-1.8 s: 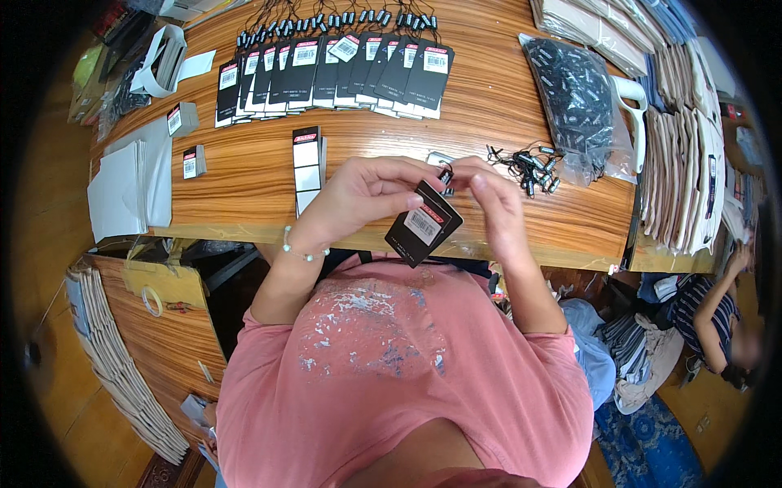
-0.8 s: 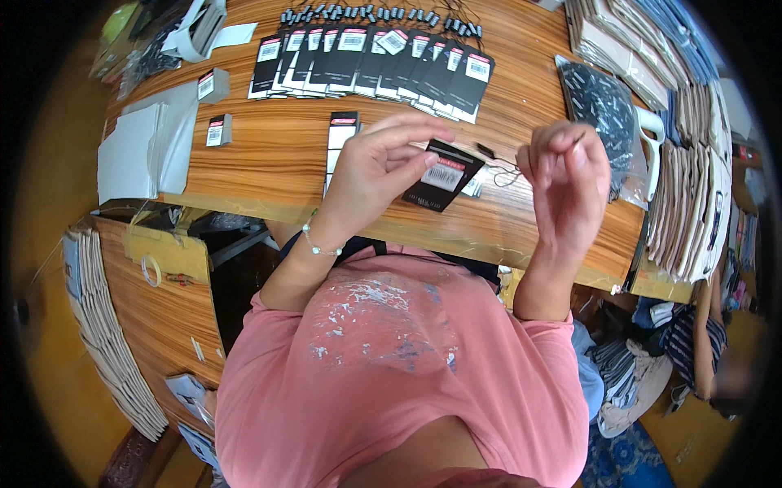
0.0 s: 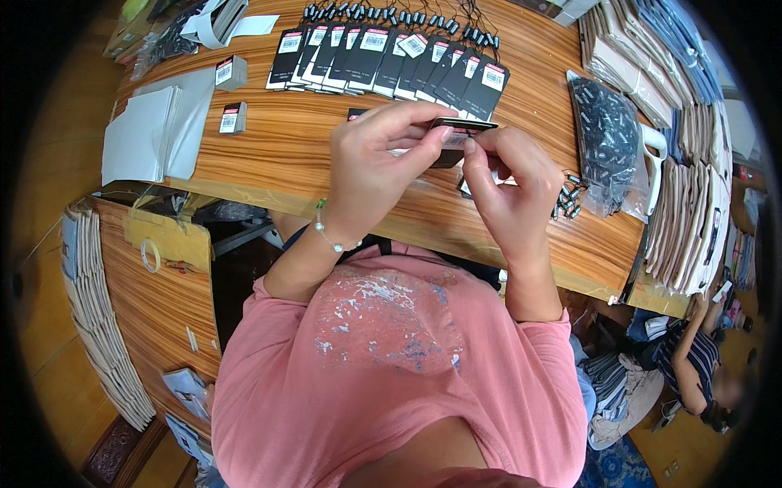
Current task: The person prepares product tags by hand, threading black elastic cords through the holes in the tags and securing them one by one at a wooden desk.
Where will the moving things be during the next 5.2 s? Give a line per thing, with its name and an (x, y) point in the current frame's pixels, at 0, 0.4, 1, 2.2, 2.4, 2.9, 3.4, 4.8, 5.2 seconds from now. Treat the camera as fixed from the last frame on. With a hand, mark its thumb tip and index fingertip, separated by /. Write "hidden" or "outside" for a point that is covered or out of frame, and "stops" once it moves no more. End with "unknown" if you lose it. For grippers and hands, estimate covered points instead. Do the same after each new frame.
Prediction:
black hang tag with barcode label: (453, 140) (464, 129) (472, 131) (466, 165) (456, 154) (441, 176) hidden (449, 170) (432, 169)
white-paneled hang tag: (357, 116) (357, 116) (357, 116) (357, 116) (347, 155) (337, 151) (355, 174) (460, 143) (450, 126)
left hand: (442, 132)/(448, 110) (440, 139)/(450, 121) (450, 153)/(464, 132) (359, 123)/(350, 90) (359, 131)/(349, 107) (350, 122)/(343, 108) (390, 144)/(386, 130) (450, 160)/(446, 143) (438, 150)/(443, 134)
right hand: (473, 148)/(478, 151) (471, 144)/(473, 147) (477, 138)/(477, 114) (536, 138)/(534, 119) (525, 141)/(530, 110) (491, 146)/(498, 127) (436, 152)/(443, 131) (467, 140)/(483, 124) (479, 126)/(466, 111)

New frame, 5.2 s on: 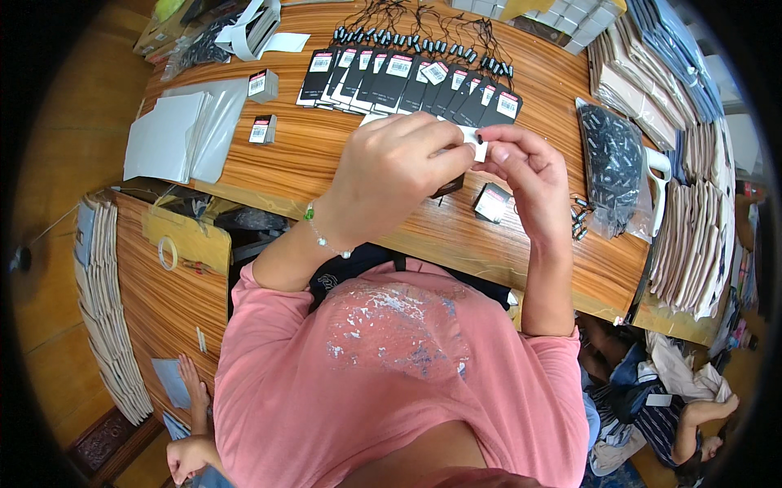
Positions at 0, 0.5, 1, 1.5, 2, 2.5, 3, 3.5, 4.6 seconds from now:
black hang tag with barcode label: (450, 187) (471, 174) (453, 163) (458, 191) (464, 162) (452, 164) (442, 164) (453, 180) (428, 176)
black cord with plastic seal: hidden (487, 171) (459, 133) (460, 159) (461, 143) (474, 145) (434, 126) (441, 128) (415, 130)
white-paneled hang tag: (470, 143) (474, 142) (449, 141) (429, 173) (476, 140) (469, 146) (422, 171) (451, 186) (464, 196)
left hand: (456, 169)/(461, 155) (445, 150)/(457, 140) (430, 133)/(439, 120) (463, 177)/(456, 142) (455, 143)/(455, 130) (430, 140)/(443, 126) (440, 140)/(441, 119) (446, 139)/(456, 113) (423, 137)/(410, 92)
right hand: (493, 149)/(481, 135) (531, 122)/(527, 124) (584, 120)/(573, 112) (598, 121)/(588, 109) (606, 132)/(593, 117) (600, 129)/(594, 112) (557, 128)/(557, 104) (483, 129)/(482, 123) (446, 166)/(457, 159)

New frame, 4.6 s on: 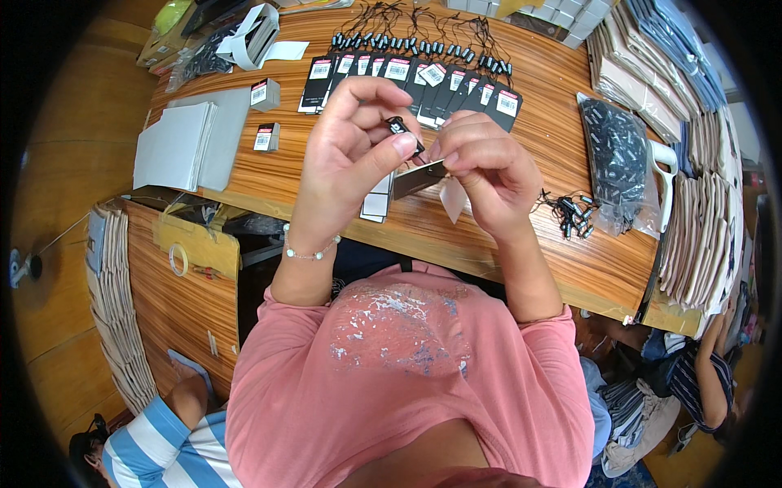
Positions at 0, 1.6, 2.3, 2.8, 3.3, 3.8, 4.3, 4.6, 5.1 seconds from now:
black hang tag with barcode label: (419, 179) (427, 146) (421, 162) (421, 157) (416, 160) (416, 160) (418, 162) (417, 161) (433, 154)
black cord with plastic seal: (404, 134) (395, 114) (394, 121) (397, 122) (395, 120) (401, 121) (403, 122) (389, 110) (381, 109)
white-paneled hang tag: (453, 198) (419, 137) (419, 186) (406, 175) (405, 172) (414, 173) (414, 172) (409, 177) (426, 153)
left hand: (412, 141)/(398, 97) (407, 123)/(380, 91) (405, 128)/(375, 94) (403, 129)/(377, 96) (400, 127)/(375, 95) (405, 129)/(380, 99) (405, 129)/(383, 99) (393, 116)/(373, 89) (383, 112)/(373, 94)
right hand: (438, 168)/(448, 162) (438, 127)/(427, 123) (430, 145)/(427, 134) (432, 147)/(434, 132) (425, 150)/(430, 136) (421, 153)/(428, 140) (424, 159)/(434, 139) (450, 142)/(443, 131) (458, 131)/(454, 113)

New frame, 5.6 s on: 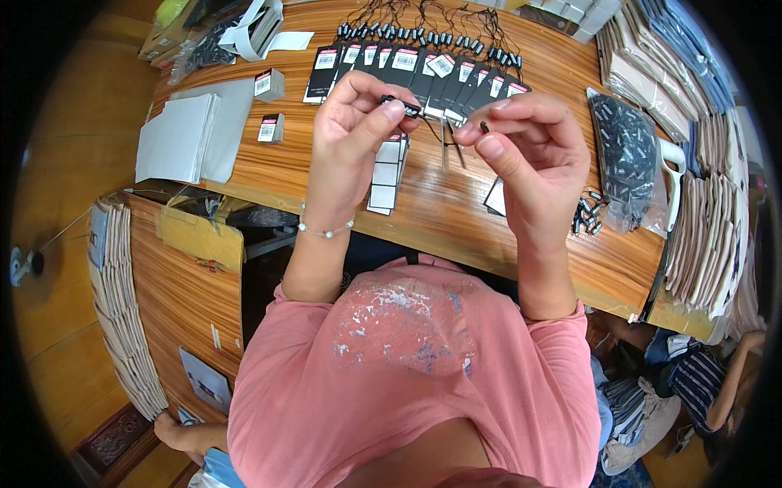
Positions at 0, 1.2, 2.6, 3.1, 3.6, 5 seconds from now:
black hang tag with barcode label: (447, 146) (443, 175) (455, 197) (455, 193) (449, 188) (444, 157)
black cord with plastic seal: (403, 107) (422, 135) (452, 163) (450, 158) (450, 154) (504, 82)
white-paneled hang tag: (444, 151) hidden hidden hidden hidden (409, 192)
left hand: (396, 106)/(389, 95) (423, 144)/(420, 109) (454, 173)/(458, 150) (447, 163)/(451, 140) (447, 160)/(451, 137) (442, 149)/(458, 108)
right hand: (485, 139)/(496, 107) (443, 158)/(459, 131) (469, 178)/(476, 157) (466, 171)/(466, 160) (482, 163)/(476, 154) (493, 85)/(476, 85)

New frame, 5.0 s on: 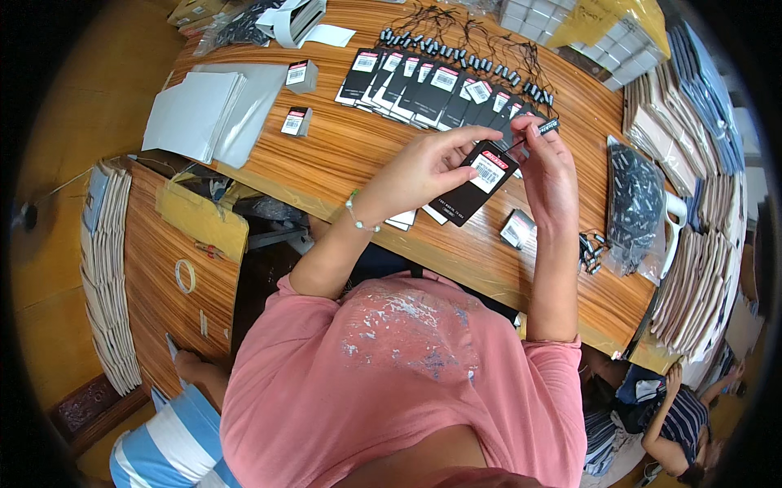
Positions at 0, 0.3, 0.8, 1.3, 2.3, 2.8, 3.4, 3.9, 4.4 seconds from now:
black hang tag with barcode label: (473, 184) (414, 157) (354, 75) (364, 79) (364, 69) (359, 77) stops
black cord with plastic seal: (547, 127) (482, 103) (386, 33) (387, 37) (385, 35) (376, 35) hidden hidden hidden
white-paneled hang tag: (436, 213) (381, 186) (338, 103) (349, 106) hidden hidden hidden hidden hidden
left hand: (475, 178)/(496, 140) (421, 148)/(439, 114) (356, 63)/(364, 44) (364, 66)/(369, 47) (371, 66)/(346, 41) (331, 116)/(333, 84) (344, 102)/(309, 75) (316, 100)/(280, 84) (309, 145)/(266, 131)
right hand: (534, 126)/(518, 122) (518, 79)/(501, 85) outside outside outside (635, 245)/(633, 228) (614, 334)/(616, 325) (530, 348)/(521, 349) (518, 338)/(514, 331)

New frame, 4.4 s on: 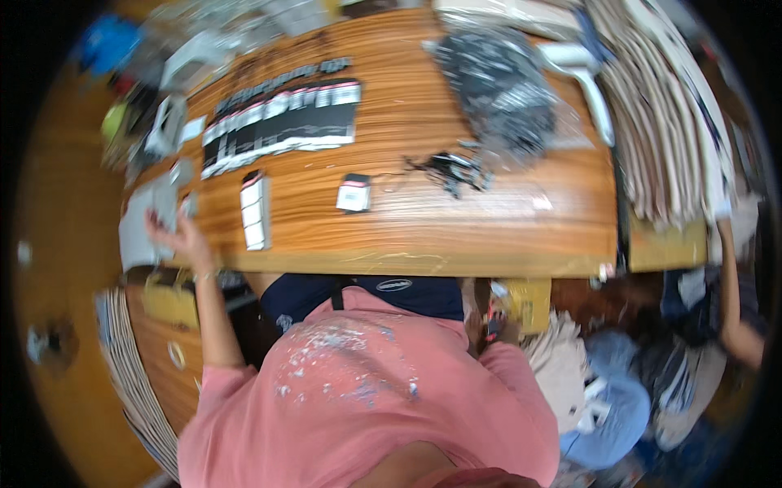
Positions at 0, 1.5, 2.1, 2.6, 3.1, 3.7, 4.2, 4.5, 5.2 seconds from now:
stack of black logo tags: (169, 126) (182, 108) (182, 115) (151, 102) (233, 215) (332, 240) (306, 207) (304, 197) (301, 186)
left hand: (180, 208)/(148, 211) (190, 115)/(175, 110) (185, 120)/(175, 116) (163, 117)/(147, 116) (227, 230)/(229, 163) (338, 219)/(338, 194) (320, 259)/(304, 195) (312, 237)/(314, 207) (316, 196)/(323, 152)
right hand: (525, 311)/(519, 306) (505, 329)/(503, 322) (477, 316)/(491, 300) (272, 195)/(267, 158) (299, 236)/(303, 194) (360, 269)/(366, 232) (341, 218)/(338, 217) (327, 221)/(326, 219) (375, 195)/(380, 166)

